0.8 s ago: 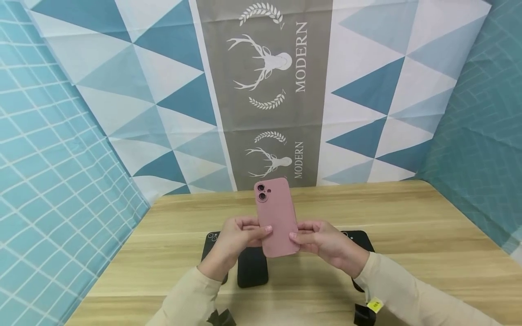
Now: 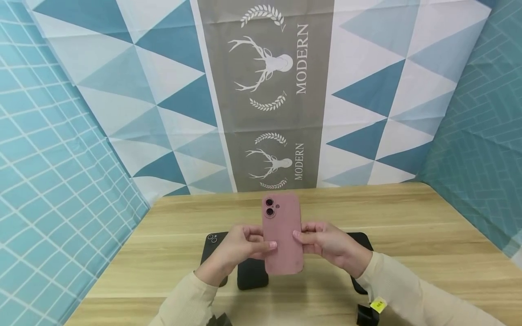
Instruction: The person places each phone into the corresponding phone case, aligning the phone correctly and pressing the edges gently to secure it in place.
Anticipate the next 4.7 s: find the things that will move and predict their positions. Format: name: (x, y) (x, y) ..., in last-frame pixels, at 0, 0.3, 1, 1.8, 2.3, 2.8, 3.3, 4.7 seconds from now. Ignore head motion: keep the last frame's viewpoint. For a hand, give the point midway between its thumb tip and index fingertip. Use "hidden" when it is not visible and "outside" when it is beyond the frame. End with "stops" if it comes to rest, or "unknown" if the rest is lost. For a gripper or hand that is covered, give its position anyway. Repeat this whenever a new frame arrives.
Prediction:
phone in pink case: (282, 234) (281, 235) (278, 237) (285, 246) (281, 251) (283, 256) (284, 258) (285, 261)
left hand: (272, 243) (267, 230) (264, 227) (271, 232) (266, 227) (270, 232) stops
right hand: (287, 237) (286, 237) (283, 231) (289, 230) (284, 229) (286, 223) stops

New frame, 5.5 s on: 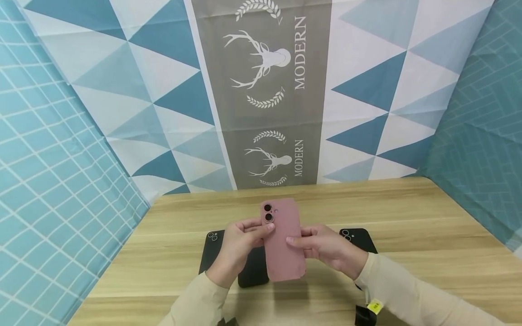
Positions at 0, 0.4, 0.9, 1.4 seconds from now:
phone in pink case: (283, 239) (283, 233) (290, 223) (289, 227)
left hand: (269, 227) (268, 222) (278, 244) (276, 248)
right hand: (281, 238) (281, 234) (288, 225) (294, 228)

